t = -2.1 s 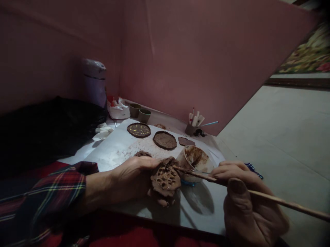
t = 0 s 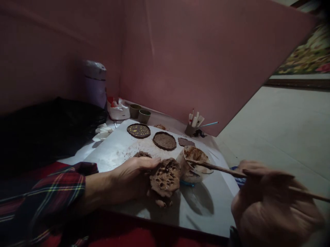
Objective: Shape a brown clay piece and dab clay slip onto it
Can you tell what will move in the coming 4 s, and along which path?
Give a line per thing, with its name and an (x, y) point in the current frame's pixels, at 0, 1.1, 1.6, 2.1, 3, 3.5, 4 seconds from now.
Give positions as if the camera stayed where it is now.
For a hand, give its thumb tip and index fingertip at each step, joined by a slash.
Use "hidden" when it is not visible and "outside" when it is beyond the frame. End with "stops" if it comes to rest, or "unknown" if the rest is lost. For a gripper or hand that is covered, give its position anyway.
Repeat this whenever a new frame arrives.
long wooden-handled brush: (258, 180) (247, 196) (259, 177) (248, 186) (233, 208) (255, 177) (252, 176)
left hand: (162, 160)/(176, 175) (164, 161)/(180, 175) (163, 160)/(178, 176) (163, 162)/(179, 179) (167, 163)/(179, 185) (168, 164)/(178, 184) (165, 163)/(178, 178)
right hand: (268, 166)/(247, 176) (228, 185)/(219, 185) (205, 163)/(206, 170) (249, 174)/(238, 183) (203, 193)/(201, 198) (211, 162)/(212, 168) (260, 166)/(241, 168)

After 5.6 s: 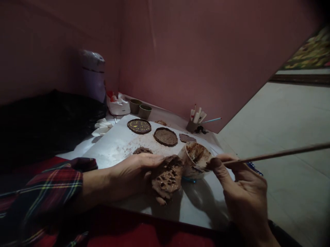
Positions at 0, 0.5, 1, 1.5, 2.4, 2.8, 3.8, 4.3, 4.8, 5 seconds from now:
perforated brown clay piece: (167, 177) (166, 177) (166, 176) (162, 167) (163, 172) (166, 178) (161, 176) (164, 176) (162, 174) (162, 174)
long wooden-handled brush: (263, 157) (254, 184) (251, 194) (251, 190) (272, 155) (286, 168) (283, 170) (305, 179) (266, 191) (243, 199)
left hand: (166, 159)/(181, 170) (167, 158)/(178, 174) (167, 158)/(179, 171) (162, 152)/(169, 158) (168, 156)/(167, 166) (170, 166)/(168, 175) (165, 188)/(172, 159) (158, 187)/(170, 158) (158, 186)/(168, 153) (158, 185)/(167, 153)
right hand: (209, 159)/(208, 163) (261, 175)/(245, 177) (227, 183)/(223, 188) (243, 183)/(231, 181) (216, 155)/(217, 159) (239, 156)/(223, 163) (238, 154)/(223, 167) (314, 158)/(272, 174) unknown

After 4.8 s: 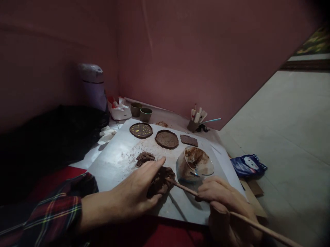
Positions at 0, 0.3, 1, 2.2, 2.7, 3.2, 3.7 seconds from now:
long wooden-handled brush: (250, 201) (228, 208) (225, 205) (216, 209) (216, 210) (214, 212) (217, 215)
left hand: (160, 190)/(168, 161) (160, 189)/(167, 160) (160, 190)/(169, 165) (162, 189)/(171, 165) (162, 190)/(170, 166) (162, 190)/(171, 168) (166, 185)/(173, 160)

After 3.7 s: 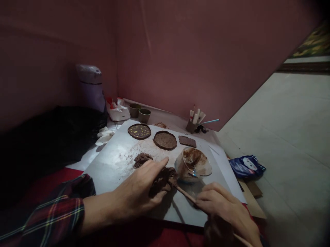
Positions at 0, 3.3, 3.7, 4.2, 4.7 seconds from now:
long wooden-handled brush: (212, 216) (224, 207) (221, 208) (217, 208) (212, 208)
left hand: (163, 186)/(170, 161) (157, 173)/(153, 181) (157, 175)/(155, 177) (157, 175)/(152, 182) (156, 175)/(151, 184)
right hand: (211, 209)/(195, 212) (224, 199)/(202, 205) (216, 207)/(203, 206) unknown

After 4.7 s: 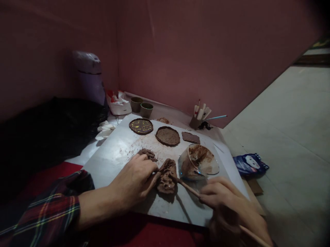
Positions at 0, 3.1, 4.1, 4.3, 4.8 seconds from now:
perforated brown clay piece: (167, 177) (165, 188) (162, 166) (163, 162) (167, 159)
long wooden-handled brush: (222, 213) (204, 219) (231, 208) (250, 218) (276, 185)
left hand: (158, 173)/(152, 182) (171, 172)/(166, 166) (159, 158)/(163, 158) (160, 154)/(168, 154) (168, 152)/(169, 150)
right hand: (212, 211)/(198, 208) outside/(202, 215) (224, 200)/(218, 197) (224, 195)/(219, 201) (221, 168)/(218, 172)

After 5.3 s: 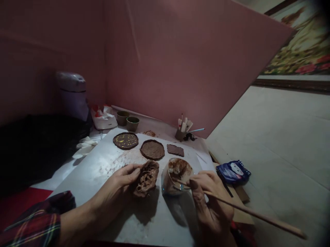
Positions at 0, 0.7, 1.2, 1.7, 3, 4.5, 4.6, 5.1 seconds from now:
perforated brown clay piece: (147, 178) (148, 181) (146, 186) (146, 186) (144, 197) (142, 185) (142, 185) (143, 187)
long wooden-handled brush: (237, 207) (243, 184) (196, 213) (193, 211) (192, 213) (210, 200) (228, 202) (237, 186)
left hand: (146, 172)/(151, 169) (147, 171)/(153, 169) (150, 174)/(153, 180) (149, 173)/(152, 181) (149, 178)/(158, 185) (145, 172)/(147, 179) (144, 170)/(149, 179) (146, 173)/(147, 180)
right hand: (193, 183)/(189, 188) (226, 171)/(215, 175) (193, 212)/(180, 207) (191, 211)/(180, 202) (205, 221)/(189, 215) (232, 205)/(210, 203) (222, 189)/(209, 191) (222, 175)/(211, 180)

